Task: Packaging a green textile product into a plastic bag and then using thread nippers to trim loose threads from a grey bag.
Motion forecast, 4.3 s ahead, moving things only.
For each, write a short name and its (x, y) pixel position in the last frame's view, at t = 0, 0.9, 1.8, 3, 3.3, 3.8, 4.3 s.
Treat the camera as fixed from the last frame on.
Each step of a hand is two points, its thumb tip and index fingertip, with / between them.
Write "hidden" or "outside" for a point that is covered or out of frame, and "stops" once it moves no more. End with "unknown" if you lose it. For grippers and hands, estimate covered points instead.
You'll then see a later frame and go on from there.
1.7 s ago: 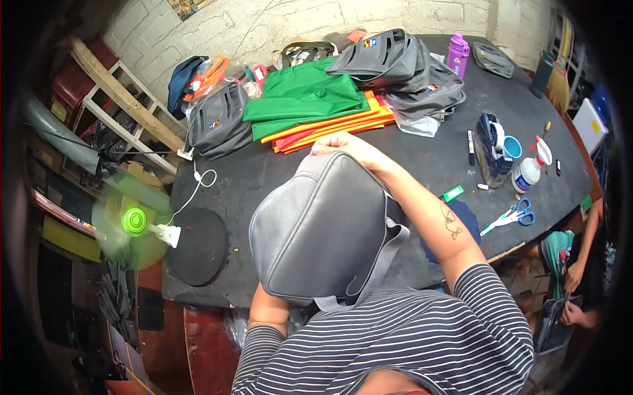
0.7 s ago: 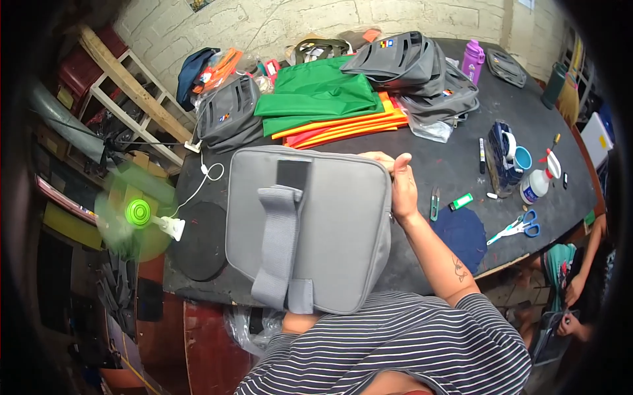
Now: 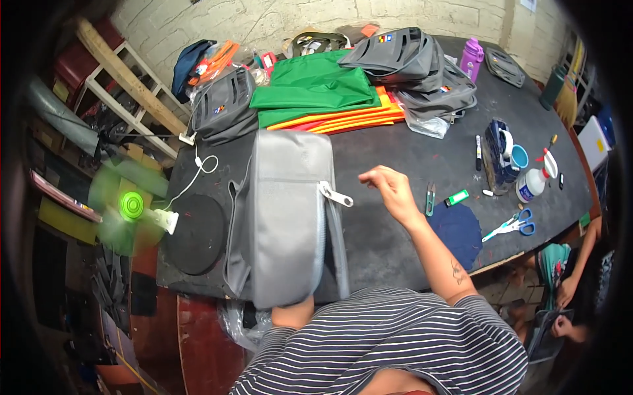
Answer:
grey zippered bag with strap: (287, 217) (353, 192) (361, 186) (329, 176) stops
green lighter: (456, 197) (456, 197) hidden hidden (401, 178) (398, 180) (400, 186)
left hand: (294, 209)/(302, 198) (286, 212)/(297, 193) (291, 186)/(299, 169) (346, 160)/(351, 156) (362, 159)/(367, 156) (359, 162)/(364, 159) (360, 166)/(364, 162)
right hand: (372, 172)/(364, 180) (426, 176)/(411, 171) (435, 154)/(419, 147) (429, 176)/(435, 171) (389, 175)/(402, 163) (387, 176)/(398, 165) (388, 180)/(399, 173)

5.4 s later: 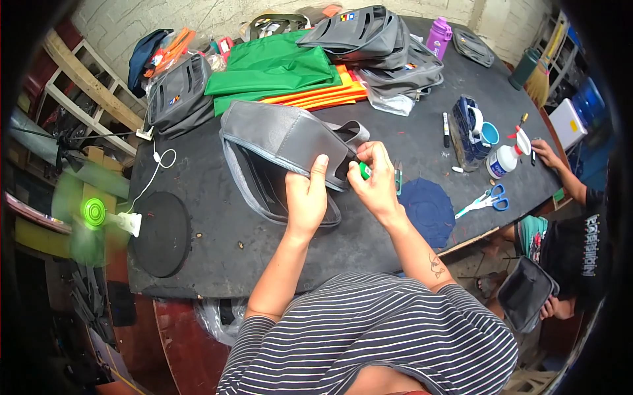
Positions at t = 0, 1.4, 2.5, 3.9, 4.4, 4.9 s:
grey zippered bag with strap: (287, 162) (287, 162) (286, 162) (311, 189) (305, 186) (307, 180)
green lighter: (364, 170) hidden (364, 179) (402, 161) (402, 161) (411, 166)
left hand: (323, 154)/(328, 152) (321, 160)/(323, 152) (312, 151)/(317, 143) (306, 247)/(265, 185) (307, 246)/(248, 174) (317, 259)/(256, 178)
right hand: (352, 166)/(363, 158) (366, 158)/(373, 155) (347, 177)/(361, 166) (405, 214)/(402, 205) (397, 207)/(395, 192) (417, 172)/(420, 166)

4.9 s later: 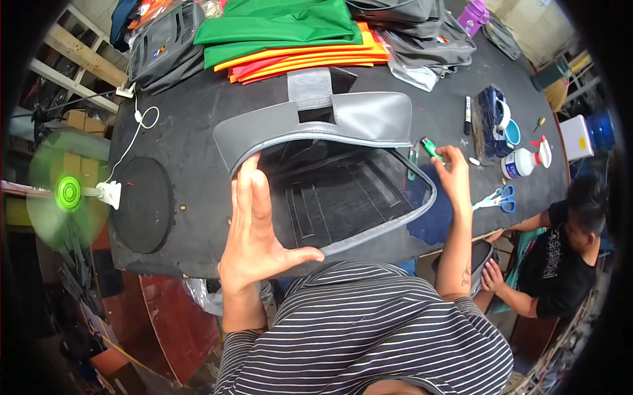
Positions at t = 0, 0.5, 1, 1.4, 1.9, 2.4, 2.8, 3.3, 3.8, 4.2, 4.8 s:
grey zippered bag with strap: (324, 168) (321, 181) (309, 173) (298, 174) (305, 178) (302, 179) (301, 179) (300, 179) (302, 178) (301, 176) (322, 160)
green lighter: (431, 149) (457, 133) (335, 166) (333, 172) (336, 170) (337, 179) (336, 178) (336, 179) (323, 176) (348, 172) (396, 178)
left hand: (325, 260)/(257, 168) (335, 264)/(299, 170) (284, 181)/(274, 135) (252, 202)/(257, 126) (258, 222)/(258, 124) (260, 224)/(256, 126) (260, 223)/(257, 124) (262, 225)/(257, 124) (261, 225)/(258, 124) (255, 225)/(253, 128) (309, 200)/(282, 131)
right hand: (436, 157)/(440, 151) (452, 146)/(448, 136) (327, 182)/(332, 168) (330, 187)/(334, 167) (326, 184)/(331, 171) (332, 193)/(335, 176) (334, 190)/(336, 174) (332, 191)/(335, 175) (316, 186)/(319, 169) (340, 186)/(347, 167) (367, 173)/(376, 156)

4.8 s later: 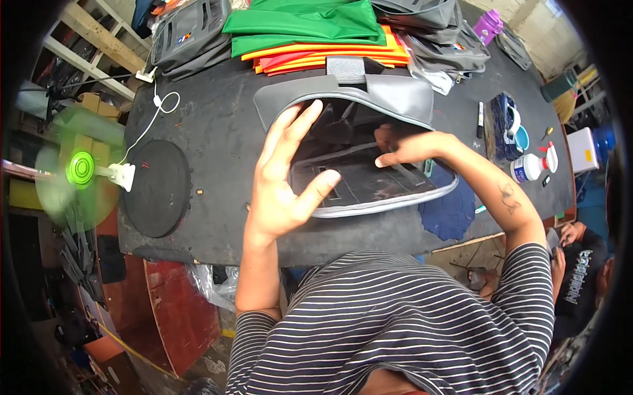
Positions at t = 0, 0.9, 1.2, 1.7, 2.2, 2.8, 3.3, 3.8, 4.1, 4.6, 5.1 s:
grey zippered bag with strap: (354, 143) (364, 101) (342, 101) (356, 101) (370, 98) (365, 97) (364, 97) (365, 97) (363, 92) (366, 94) (375, 101)
green lighter: (411, 172) (493, 185) (493, 185) (493, 185) (482, 154) (419, 147) (417, 146) (405, 152) (374, 165) (344, 160) hidden
left hand: (340, 181)/(318, 114) (330, 109)/(332, 82) (391, 127)/(404, 93) (414, 122)/(435, 90) (387, 72)/(402, 55) (384, 69)/(405, 53) (385, 67)/(407, 53) (385, 72)/(405, 52) (370, 73)/(391, 47) (372, 78)/(394, 55) (356, 111)/(375, 88)
right hand: (385, 167)/(392, 151) (421, 129)/(422, 115) (402, 126)/(402, 126) (421, 125)/(421, 127) (456, 151)/(465, 148) (395, 137)/(407, 137) (396, 137)/(408, 137) (386, 143)/(399, 142) (355, 158)/(371, 152) (332, 157)/(348, 151) (435, 142)/(439, 128)

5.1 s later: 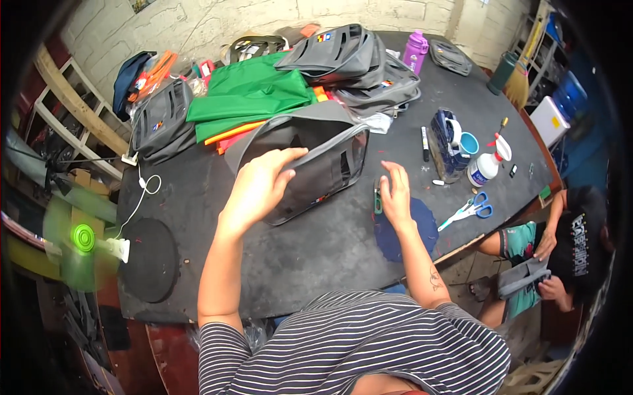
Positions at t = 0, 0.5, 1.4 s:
grey zippered bag with strap: (302, 163) (290, 171) (294, 170)
left hand: (289, 175)/(299, 152) (348, 183)/(357, 160) (375, 156)/(372, 151)
right hand: (381, 179)/(382, 166) (363, 185)/(363, 187) (383, 151)/(379, 155)

